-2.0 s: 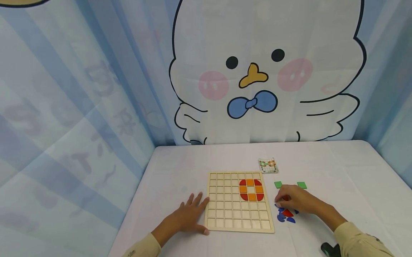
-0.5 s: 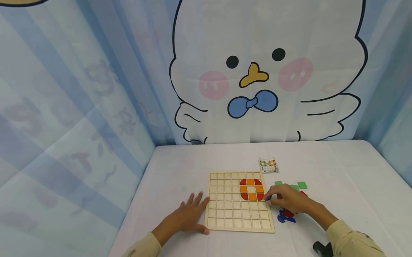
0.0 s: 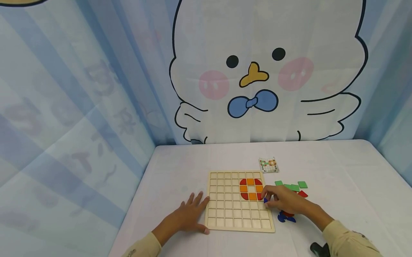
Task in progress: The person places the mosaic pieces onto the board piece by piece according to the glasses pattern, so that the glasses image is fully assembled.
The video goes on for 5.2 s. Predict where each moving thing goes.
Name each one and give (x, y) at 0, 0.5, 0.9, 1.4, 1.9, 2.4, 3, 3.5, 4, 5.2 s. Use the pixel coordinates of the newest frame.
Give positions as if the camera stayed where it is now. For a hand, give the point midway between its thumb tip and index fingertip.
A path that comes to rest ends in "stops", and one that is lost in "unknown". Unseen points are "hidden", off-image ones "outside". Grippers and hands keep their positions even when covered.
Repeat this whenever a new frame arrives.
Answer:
blue semicircle tile: (297, 210) (297, 210) (297, 210) (297, 210) (297, 210) (297, 210) (297, 210) (296, 207) (296, 208) (277, 205)
right hand: (263, 201) (258, 204) (259, 204) (262, 205) (261, 203) (274, 201) (293, 209) (293, 210) (291, 211) (273, 206)

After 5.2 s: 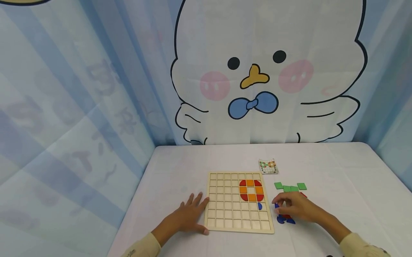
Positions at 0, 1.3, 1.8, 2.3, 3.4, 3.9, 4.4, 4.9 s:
blue semicircle tile: (277, 206) (265, 213) (264, 215) stops
blue semicircle tile: (291, 221) (291, 221) (291, 221) (291, 221) (291, 221) (290, 221) (285, 215) (281, 211)
right hand: (273, 207) (262, 214) (264, 214) (262, 215) (284, 214) (289, 220) (285, 218) (276, 214)

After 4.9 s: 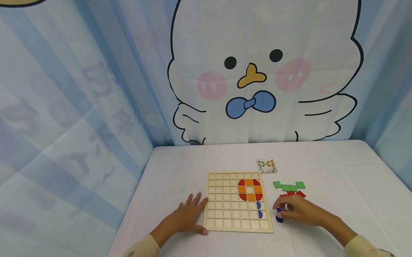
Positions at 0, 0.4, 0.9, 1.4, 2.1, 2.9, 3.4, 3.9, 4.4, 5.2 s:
blue semicircle tile: (279, 210) (269, 213) (259, 218) (257, 222) stops
right hand: (275, 213) (266, 213) (257, 219) (255, 223) (256, 223) (258, 211) (277, 189) (292, 183) (297, 184) (296, 184)

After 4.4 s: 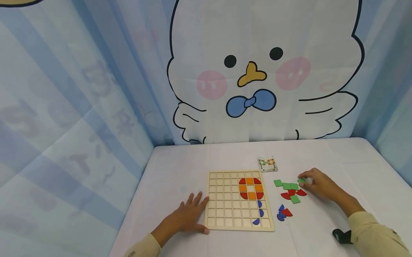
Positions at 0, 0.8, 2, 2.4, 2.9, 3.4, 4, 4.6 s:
green square tile: (302, 181) (302, 181) (269, 178) (257, 180) (247, 183) (240, 187) (235, 188) (235, 189)
right hand: (298, 182) (297, 183) (267, 179) (257, 180) (248, 184) (240, 186) (237, 188) (236, 188)

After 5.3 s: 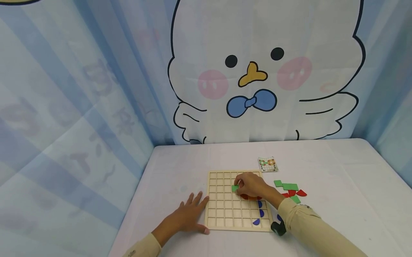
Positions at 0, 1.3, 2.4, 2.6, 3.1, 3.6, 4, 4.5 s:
green square tile: (278, 183) (278, 184) (278, 181) (277, 181) (275, 180) (275, 180) (273, 181) (266, 180)
right hand: (236, 188) (277, 180) (278, 182) (279, 183) (275, 182) (275, 182) (270, 181) (263, 181)

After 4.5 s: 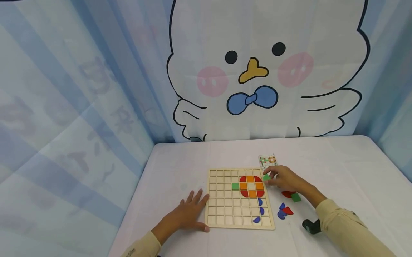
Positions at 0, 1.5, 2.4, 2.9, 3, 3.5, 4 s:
green square tile: (267, 178) (235, 184) (227, 186) stops
right hand: (263, 179) (236, 182) (229, 185) (228, 186) (228, 186) (230, 185) (259, 181)

